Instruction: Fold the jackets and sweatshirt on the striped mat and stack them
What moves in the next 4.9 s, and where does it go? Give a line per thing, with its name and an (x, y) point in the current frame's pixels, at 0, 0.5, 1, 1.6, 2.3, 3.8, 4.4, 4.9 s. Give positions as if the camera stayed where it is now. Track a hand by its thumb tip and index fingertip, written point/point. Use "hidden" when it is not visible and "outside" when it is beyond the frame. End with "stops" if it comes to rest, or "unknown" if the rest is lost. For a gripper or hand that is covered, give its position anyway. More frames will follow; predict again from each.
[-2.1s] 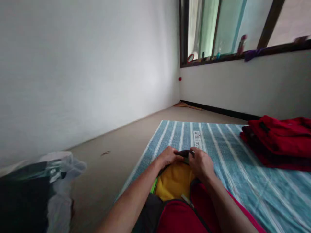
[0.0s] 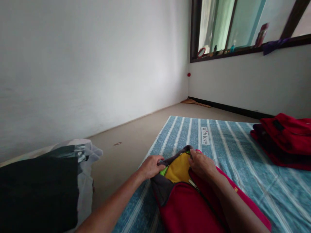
magenta fleece jacket with gray collar and yellow lining: (197, 199) (200, 201) (201, 202) (201, 203) (201, 200) (200, 193) (201, 194) (203, 197)
left hand: (163, 167)/(165, 162) (162, 167)/(164, 166) (163, 166)/(162, 165) (152, 179)/(157, 166) (153, 169)/(156, 160) (182, 157)/(182, 157) (187, 152)/(186, 152) (174, 177)/(175, 178)
right hand: (190, 158)/(190, 156) (190, 158)/(189, 151) (175, 190)/(175, 173) (184, 175)/(182, 178) (186, 175)/(184, 179) stops

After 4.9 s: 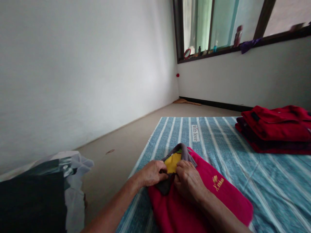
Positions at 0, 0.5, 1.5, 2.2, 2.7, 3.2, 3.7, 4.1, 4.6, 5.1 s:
magenta fleece jacket with gray collar and yellow lining: (193, 194) (193, 196) (194, 198) (192, 197) (192, 194) (191, 191) (192, 190) stops
left hand: (166, 178)/(166, 179) (170, 170)/(168, 177) (168, 164)/(167, 166) (175, 177)/(175, 176) (172, 174)/(174, 174) (174, 175)/(181, 168) (174, 174)/(181, 174) (173, 174)/(179, 176) (177, 174)/(178, 176) (180, 172)/(176, 177)
right hand: (178, 175)/(176, 178) (177, 175)/(175, 177) (181, 174)/(182, 175) (182, 172)/(180, 175) (181, 172)/(177, 173) (179, 170)/(175, 169) (182, 172)/(177, 175) (188, 180)/(184, 185) (186, 181)/(183, 185) (186, 181)/(179, 176)

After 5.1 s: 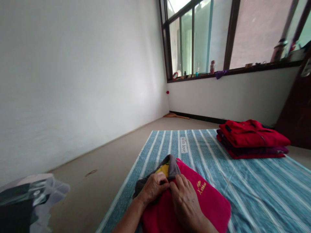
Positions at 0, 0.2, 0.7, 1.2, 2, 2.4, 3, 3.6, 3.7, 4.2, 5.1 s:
magenta fleece jacket with gray collar and yellow lining: (181, 199) (181, 198) (181, 198) (182, 198) (182, 199) (182, 199) (182, 199) (181, 198) (181, 198) (182, 195) (186, 194)
right hand: (177, 191)/(170, 187) (176, 192)/(170, 184) (175, 191)/(170, 188) (175, 191)/(170, 189) (176, 191)/(170, 190) (176, 192)/(170, 189) (176, 191)/(170, 191) (174, 189)/(170, 190) (174, 189)/(169, 190) (171, 201)/(171, 196) (183, 211)/(181, 206)

